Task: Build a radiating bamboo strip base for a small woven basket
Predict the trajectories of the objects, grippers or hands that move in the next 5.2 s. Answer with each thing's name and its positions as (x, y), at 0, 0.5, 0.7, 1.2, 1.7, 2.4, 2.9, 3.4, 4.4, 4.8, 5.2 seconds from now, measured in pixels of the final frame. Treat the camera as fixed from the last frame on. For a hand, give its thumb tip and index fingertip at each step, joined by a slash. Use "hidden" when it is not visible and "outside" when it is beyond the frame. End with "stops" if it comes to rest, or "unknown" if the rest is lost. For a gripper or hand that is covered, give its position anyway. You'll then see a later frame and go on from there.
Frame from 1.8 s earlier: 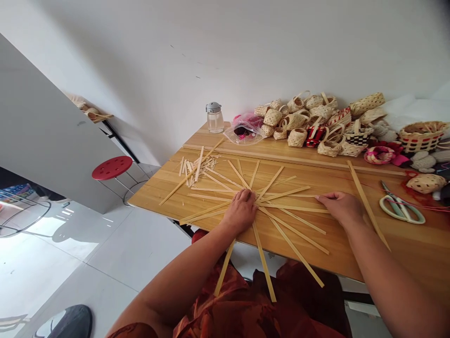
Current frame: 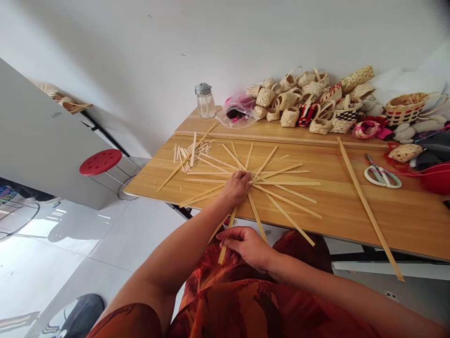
right hand: (220, 242)/(217, 240) (220, 234)/(218, 235) (222, 229)/(219, 229) (222, 228)/(219, 227) (223, 226)/(221, 225) (245, 259)/(230, 246) unknown

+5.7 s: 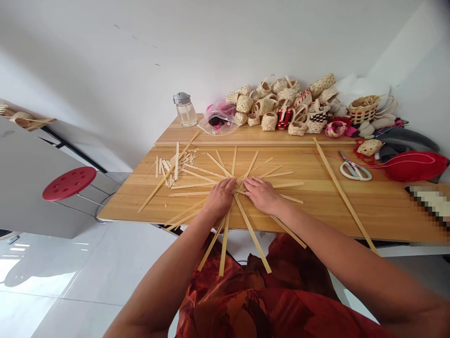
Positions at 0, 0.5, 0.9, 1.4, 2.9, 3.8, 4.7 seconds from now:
left hand: (232, 191)/(237, 178) (231, 192)/(233, 173) (231, 191)/(234, 174) (231, 191)/(234, 175) (231, 188)/(235, 177) (239, 193)/(236, 175) (240, 195)/(235, 175)

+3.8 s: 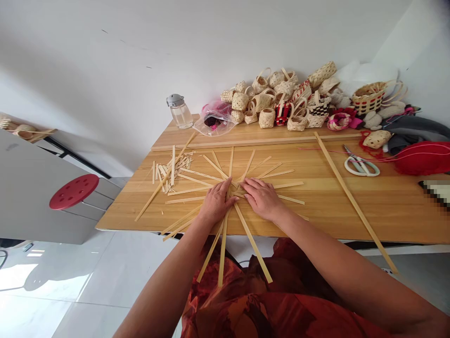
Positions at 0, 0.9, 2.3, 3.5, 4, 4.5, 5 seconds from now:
left hand: (236, 197)/(233, 177) (237, 198)/(232, 177) (237, 197)/(231, 177) (237, 198)/(232, 177) (236, 197)/(231, 176) (222, 188)/(225, 186) (229, 191)/(233, 181)

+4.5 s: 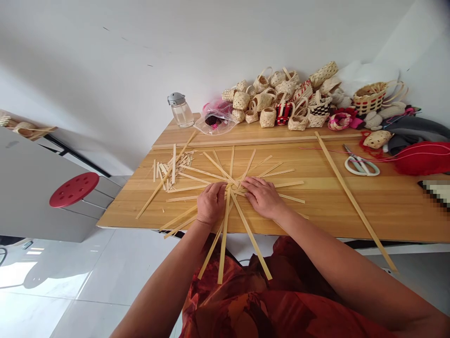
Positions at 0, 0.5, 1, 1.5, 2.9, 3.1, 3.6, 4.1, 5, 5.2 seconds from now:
narrow bamboo strip: (269, 174) (269, 174) (269, 174) (269, 174) (269, 174) (269, 174) (269, 174) (269, 174) (254, 177) (255, 177)
wide bamboo strip: (283, 184) (283, 184) (283, 184) (283, 184) (249, 189) stops
left hand: (223, 186)/(226, 185) (230, 189)/(234, 180) (237, 194)/(240, 185) (235, 193)/(236, 178) (226, 188)/(231, 177) (225, 189)/(231, 178) (226, 190)/(232, 179) (227, 190)/(232, 179) (234, 192)/(238, 185) (233, 192)/(238, 185)
right hand: (246, 192)/(240, 182) (246, 192)/(241, 183) (246, 192)/(240, 182) (247, 191)/(241, 183) (310, 168)/(303, 168) (309, 168)/(303, 168) (312, 168)/(304, 168) (311, 168)/(305, 168) (307, 169)/(301, 169) (306, 169)/(300, 170)

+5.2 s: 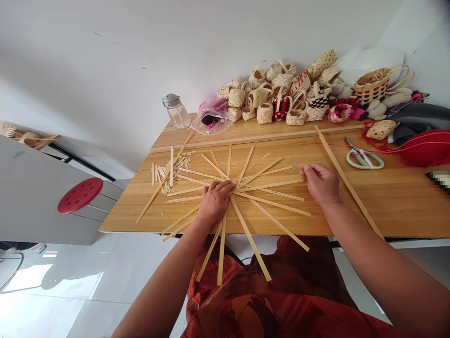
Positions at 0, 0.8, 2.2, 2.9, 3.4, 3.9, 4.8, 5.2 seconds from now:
left hand: (231, 192)/(235, 184) (232, 193)/(235, 184) (234, 194)/(235, 184) (234, 194)/(235, 184) (232, 194)/(229, 173) (232, 194)/(230, 175) stops

